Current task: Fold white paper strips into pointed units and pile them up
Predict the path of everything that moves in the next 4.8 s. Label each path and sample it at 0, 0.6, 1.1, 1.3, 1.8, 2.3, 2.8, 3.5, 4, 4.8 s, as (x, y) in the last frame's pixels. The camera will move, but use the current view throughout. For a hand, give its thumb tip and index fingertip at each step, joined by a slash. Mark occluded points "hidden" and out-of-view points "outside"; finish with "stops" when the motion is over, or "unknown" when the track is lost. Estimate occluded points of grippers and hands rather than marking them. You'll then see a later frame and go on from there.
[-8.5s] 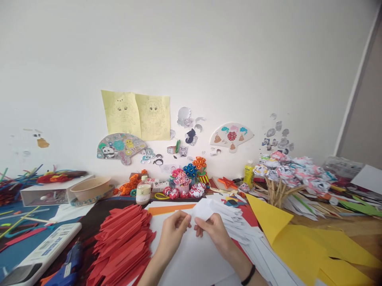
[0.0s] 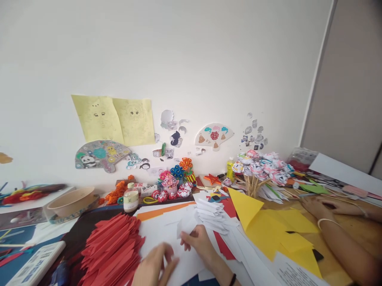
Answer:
white folded paper piece: (186, 226) (184, 231) (185, 232) (185, 236) (185, 238) stops
left hand: (176, 257)/(175, 252) (177, 228)/(173, 236) (174, 235)/(177, 233) (175, 235)/(179, 233) (175, 234)/(180, 235) (179, 237)/(182, 239) (182, 239)/(183, 237) (182, 241)/(179, 244) (179, 240)/(179, 246) (173, 243)/(181, 244)
right hand: (181, 231)/(181, 244) (191, 221)/(191, 219) (193, 232)/(191, 230) (194, 233)/(190, 230) (193, 233)/(189, 230) (191, 231)/(189, 236) (192, 233)/(189, 236) (191, 233)/(191, 237) (192, 234)/(193, 239) (194, 234)/(189, 239)

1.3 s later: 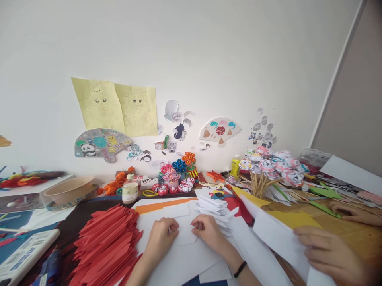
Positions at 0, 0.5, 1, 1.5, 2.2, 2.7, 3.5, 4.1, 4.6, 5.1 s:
left hand: (175, 231)/(179, 230) (175, 230)/(180, 232) (179, 233)/(182, 235) (182, 236)/(183, 234) (182, 238)/(179, 241) (179, 237)/(179, 243) (173, 240)/(180, 241) (176, 231)/(180, 232) (182, 231)/(184, 235) (179, 219)/(180, 222)
right hand: (195, 231)/(191, 227) (195, 231)/(190, 227) (192, 228)/(190, 233) (193, 230)/(190, 233) (192, 230)/(192, 235) (193, 231)/(194, 237) (195, 231)/(190, 236) (193, 230)/(191, 232) (193, 233)/(191, 236) (193, 224)/(193, 226)

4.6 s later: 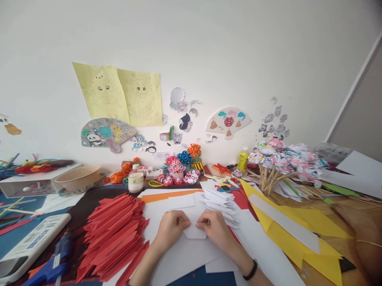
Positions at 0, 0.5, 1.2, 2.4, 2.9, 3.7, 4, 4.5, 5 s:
white folded paper piece: (194, 230) (195, 219) (196, 207) (193, 226) (191, 227) stops
left hand: (188, 222)/(189, 225) (185, 210)/(186, 213) (191, 217)/(192, 221) (182, 223)/(187, 221) (180, 222)/(185, 224) (186, 225)/(188, 224) (187, 224)/(187, 228) (190, 229)/(186, 231) (191, 230)/(187, 231)
right hand: (199, 224)/(197, 227) (200, 215)/(199, 217) (201, 209)/(200, 209) (203, 225)/(199, 223) (202, 222)/(198, 225) (201, 223)/(199, 225) (197, 228)/(194, 226) (196, 227)/(195, 229) (197, 226)/(194, 229)

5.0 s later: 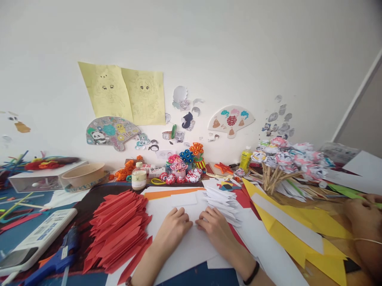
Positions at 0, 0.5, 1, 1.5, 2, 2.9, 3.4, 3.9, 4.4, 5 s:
left hand: (193, 227)/(190, 228) (192, 226)/(190, 227) (182, 223)/(191, 228) (190, 223)/(190, 222) (190, 224)/(192, 226) (194, 224)/(192, 227) (190, 222)/(187, 225) (188, 227)/(187, 232) (189, 221)/(187, 226) (187, 215)/(186, 220)
right hand: (199, 223)/(196, 226) (200, 222)/(200, 230) (204, 223)/(198, 226) (208, 219)/(204, 221) (203, 223)/(201, 226) (199, 221)/(202, 228) (205, 220)/(201, 225) (207, 224)/(202, 228) (206, 219)/(205, 226) (209, 220)/(207, 225)

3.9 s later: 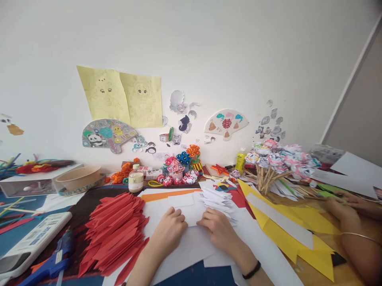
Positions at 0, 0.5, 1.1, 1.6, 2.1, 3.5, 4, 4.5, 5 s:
white folded paper piece: (192, 224) (193, 223) (193, 220) (195, 222) (197, 221) (214, 192) hidden hidden hidden
white paper strip: (181, 200) (181, 200) (181, 200) (181, 200) (181, 200) (180, 202) (179, 195) (182, 193) (186, 191)
left hand: (185, 227)/(183, 232) (186, 221)/(184, 226) (184, 215)/(183, 220) (191, 220)/(191, 223) (188, 218)/(189, 223) (175, 209)/(176, 209) (172, 198)/(176, 198) (177, 193)/(178, 194) (177, 201)/(183, 193)
right hand: (203, 224)/(198, 227) (202, 219)/(201, 226) (205, 219)/(203, 224) (201, 220)/(201, 226) (206, 216)/(201, 221) (224, 192)/(224, 196) (202, 184)/(200, 183) (186, 191)/(190, 183) (187, 189)/(184, 196)

